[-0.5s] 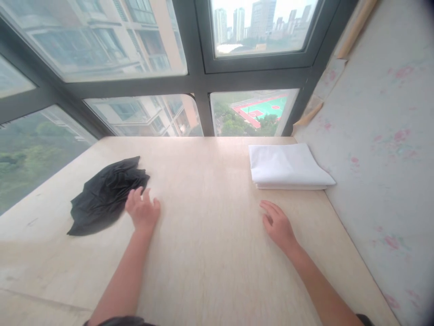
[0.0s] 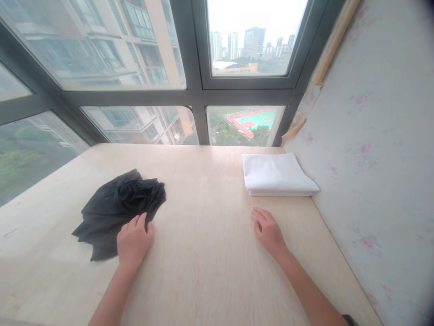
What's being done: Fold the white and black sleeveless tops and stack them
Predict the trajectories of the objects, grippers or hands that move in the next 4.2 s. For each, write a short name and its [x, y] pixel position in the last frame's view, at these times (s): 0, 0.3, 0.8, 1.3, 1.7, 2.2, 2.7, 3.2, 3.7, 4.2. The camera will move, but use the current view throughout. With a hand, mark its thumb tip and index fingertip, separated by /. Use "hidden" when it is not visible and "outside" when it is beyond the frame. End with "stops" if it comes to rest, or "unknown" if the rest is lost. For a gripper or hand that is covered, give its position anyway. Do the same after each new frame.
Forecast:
black sleeveless top: [144, 212] [167, 220] [210, 231] [211, 241] [206, 245] [199, 249] [203, 248] [199, 249] [201, 251] [204, 262]
right hand: [259, 221]/[251, 214] [259, 222]/[251, 213] [260, 222]/[252, 213] [260, 224]/[254, 215] [255, 233]/[247, 221] [247, 251]/[242, 242] [253, 278]/[252, 281] [261, 271]/[249, 265] [258, 268]/[248, 262] [266, 265]/[255, 256]

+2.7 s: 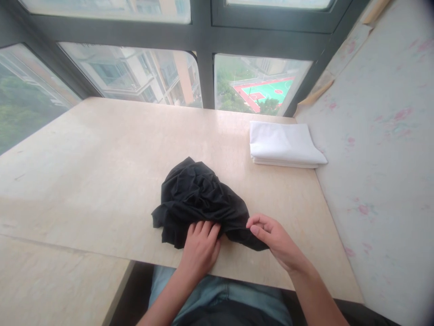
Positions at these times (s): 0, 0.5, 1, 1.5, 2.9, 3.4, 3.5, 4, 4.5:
black sleeveless top: [202, 205] [198, 204] [200, 206] [203, 214] hidden [181, 212] [185, 207] [196, 196] [199, 188]
left hand: [216, 237]/[220, 227] [202, 234]/[206, 230] [178, 246]/[189, 227] [161, 265]/[171, 238] unknown
right hand: [248, 228]/[247, 231] [255, 224]/[244, 219] [253, 221]/[244, 216] [263, 218]/[253, 211] unknown

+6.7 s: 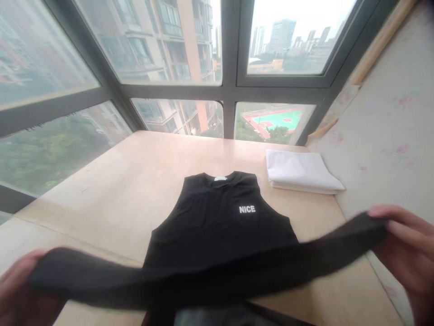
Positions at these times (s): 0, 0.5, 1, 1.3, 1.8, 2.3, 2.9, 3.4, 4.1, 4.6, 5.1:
black sleeveless top: hidden [201, 111] [205, 139] [215, 187] [219, 205] [222, 213] stops

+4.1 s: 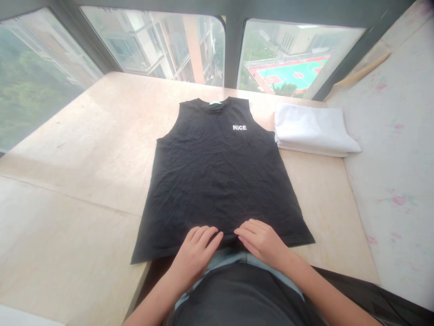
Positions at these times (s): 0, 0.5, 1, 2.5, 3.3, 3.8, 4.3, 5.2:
black sleeveless top: [218, 174] [219, 174] [219, 174] [208, 158] [208, 158] [208, 158] [208, 158] [211, 170]
left hand: [211, 245]/[223, 236] [217, 246]/[220, 242] [219, 245]/[223, 240] [207, 135]/[201, 125] [205, 107]/[201, 100] [204, 105]/[199, 98] [232, 190]/[237, 177] [282, 218]/[289, 202]
right hand: [241, 238]/[235, 236] [246, 246]/[235, 242] [247, 238]/[246, 241] [205, 116]/[205, 109] [207, 112]/[208, 106] [206, 107]/[209, 101] [261, 168]/[258, 157] [287, 203]/[278, 190]

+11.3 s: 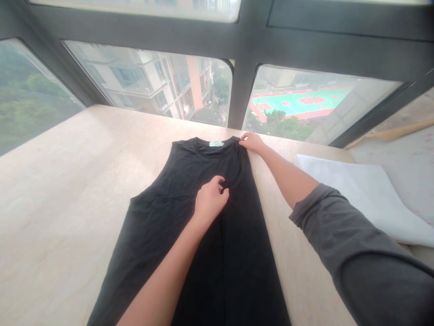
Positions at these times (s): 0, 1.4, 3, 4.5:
black sleeveless top: [210, 235] [194, 299] [212, 310] [226, 281]
left hand: [224, 190]/[224, 182] outside outside outside
right hand: [241, 143]/[240, 142] outside/[289, 325] [202, 188]/[198, 179] outside

